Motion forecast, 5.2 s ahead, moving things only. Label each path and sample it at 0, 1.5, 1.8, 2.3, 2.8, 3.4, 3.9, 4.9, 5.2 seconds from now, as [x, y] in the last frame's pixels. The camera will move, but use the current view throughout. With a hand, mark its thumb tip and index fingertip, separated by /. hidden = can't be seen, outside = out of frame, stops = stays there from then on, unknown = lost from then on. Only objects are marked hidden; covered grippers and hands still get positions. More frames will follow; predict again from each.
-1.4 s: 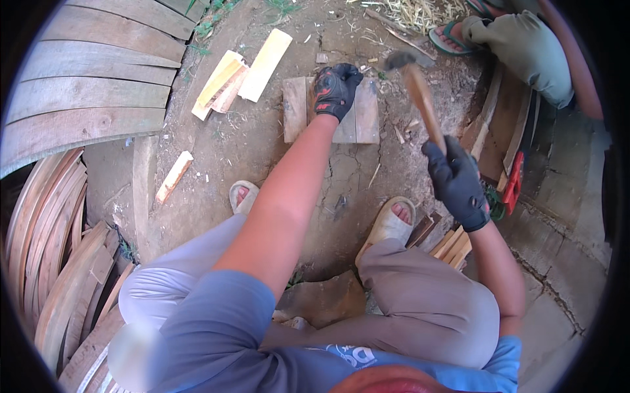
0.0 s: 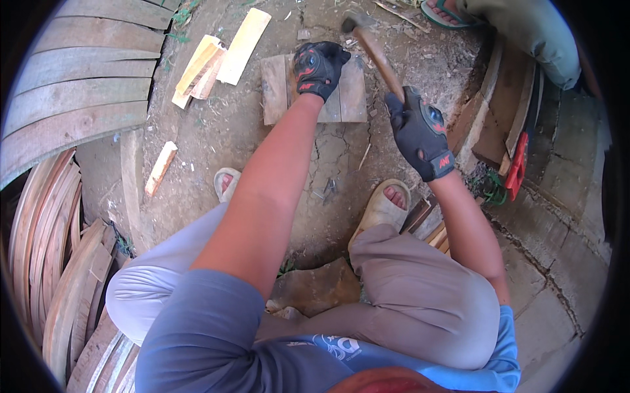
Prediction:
claw hammer with wooden handle: [379, 61] [405, 57] [402, 67] [402, 78] [379, 73] [383, 78] [397, 68] [380, 64] [376, 66]
left hand: [346, 54]/[341, 54] [306, 81]/[290, 59] [306, 81]/[290, 59] [309, 79]/[292, 56] stops
right hand: [393, 102]/[402, 103] [396, 103]/[404, 102] [396, 108]/[404, 106] [388, 112]/[396, 111] [387, 109]/[396, 108] [382, 111]/[392, 110] [391, 105]/[398, 107] [385, 102]/[397, 106] [388, 98]/[398, 99]

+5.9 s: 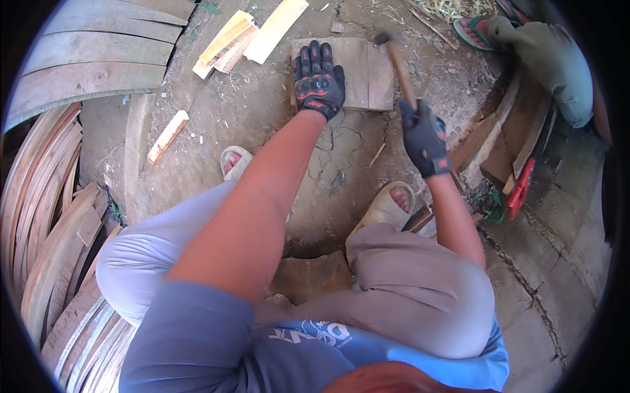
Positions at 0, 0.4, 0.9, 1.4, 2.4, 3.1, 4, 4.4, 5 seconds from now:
claw hammer with wooden handle: [401, 71] [423, 58] [434, 60] [400, 71] [417, 35] [403, 88] stops
right hand: [403, 101]/[413, 105] [416, 96]/[421, 105] [421, 92]/[427, 96] [408, 101]/[419, 101] [417, 73]/[426, 81] [399, 117]/[405, 120] stops

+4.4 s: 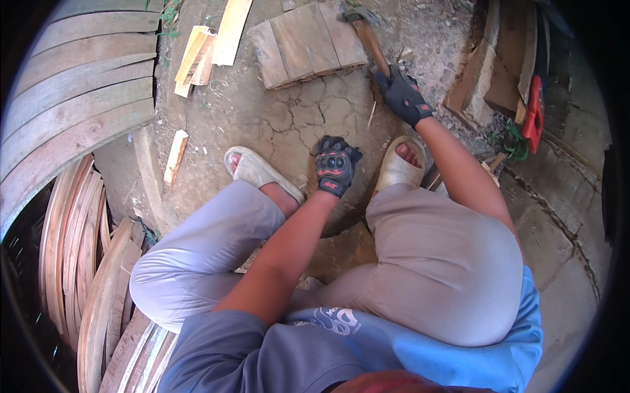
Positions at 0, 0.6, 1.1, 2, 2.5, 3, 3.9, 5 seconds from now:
claw hammer with wooden handle: [371, 44] [370, 43] [371, 45] [394, 63] [382, 64] [394, 55] [390, 58] [396, 55]
small metal nail: hidden hidden [340, 57] [353, 55] stops
left hand: [356, 154]/[355, 152] [329, 56]/[326, 49] [334, 52]/[334, 48] [348, 59]/[345, 52] [351, 59]/[346, 52] [348, 60]/[343, 52] [343, 71]/[334, 40] [350, 70]/[357, 44]
right hand: [376, 73]/[387, 75] [376, 72]/[385, 75] [376, 73]/[386, 77] [412, 104]/[420, 94] [410, 102]/[418, 93] [416, 98]/[426, 91] [412, 105]/[417, 97] [418, 101]/[425, 95]

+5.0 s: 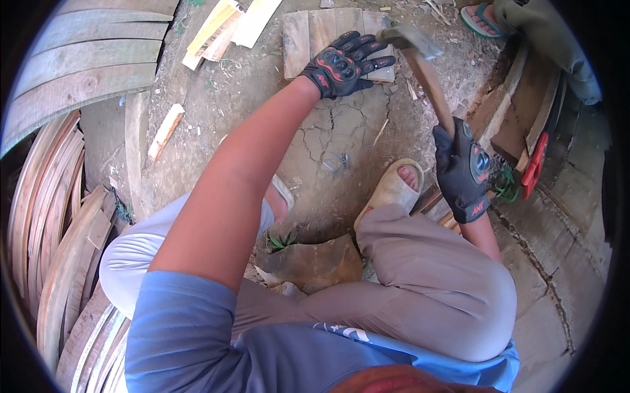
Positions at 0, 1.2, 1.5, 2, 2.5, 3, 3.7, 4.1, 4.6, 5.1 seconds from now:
claw hammer with wooden handle: [430, 84] [441, 87] [438, 86] [411, 100] [421, 91] [467, 54] [422, 89] [429, 81] [465, 63] [485, 60]
left hand: [374, 84]/[388, 61] [376, 82]/[394, 61] [375, 84]/[389, 62] [371, 74]/[365, 26] [346, 77]/[345, 31] [339, 77]/[337, 32] [347, 76]/[344, 31] stops
right hand: [439, 132]/[446, 128] [438, 132]/[444, 128] [437, 136]/[443, 128] [429, 138]/[438, 137] [435, 137]/[443, 136] [460, 114]/[466, 113] [439, 137]/[444, 133] [440, 130]/[449, 127] [457, 114]/[460, 112] [467, 114]/[473, 112]

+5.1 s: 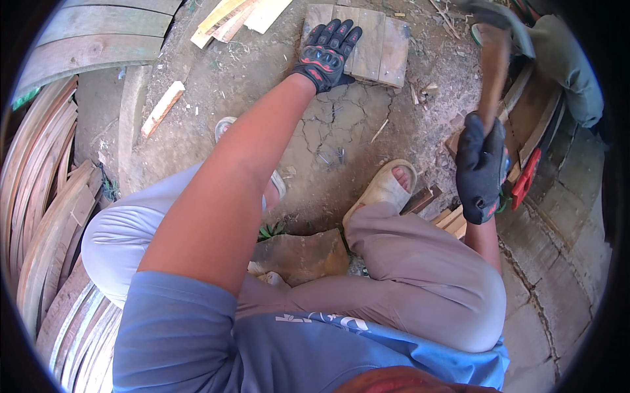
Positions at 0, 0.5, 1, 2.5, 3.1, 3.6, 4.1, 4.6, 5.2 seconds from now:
claw hammer with wooden handle: [493, 75] [508, 77] [523, 84] [466, 82] [499, 98] [480, 93] [490, 107] [416, 112] [417, 110]
right hand: [470, 121]/[475, 120] [472, 125]/[474, 127] [481, 123]/[480, 121] [448, 132]/[454, 133] [454, 131]/[457, 124] [452, 135]/[454, 127] [452, 137]/[454, 134] [414, 139]/[422, 141] [416, 137]/[422, 139]

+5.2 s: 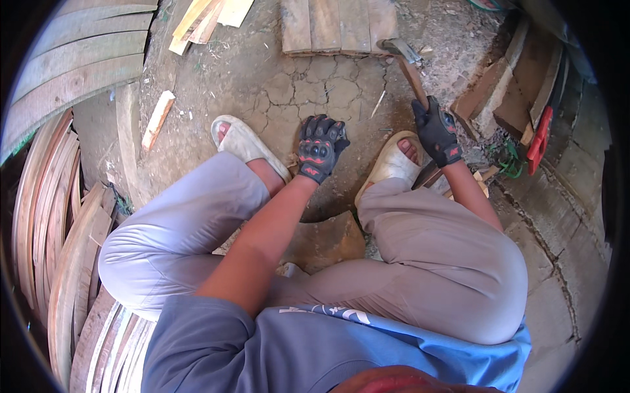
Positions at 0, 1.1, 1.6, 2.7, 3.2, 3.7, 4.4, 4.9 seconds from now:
small metal nail: hidden hidden hidden hidden hidden [337, 76] [338, 38] [337, 36]
left hand: [345, 142]/[340, 124] [333, 139]/[332, 134] [328, 136]/[330, 126] [320, 137]/[327, 134] [318, 138]/[322, 131] [330, 84]/[329, 73] [337, 37]/[332, 31] [337, 35]/[333, 31]

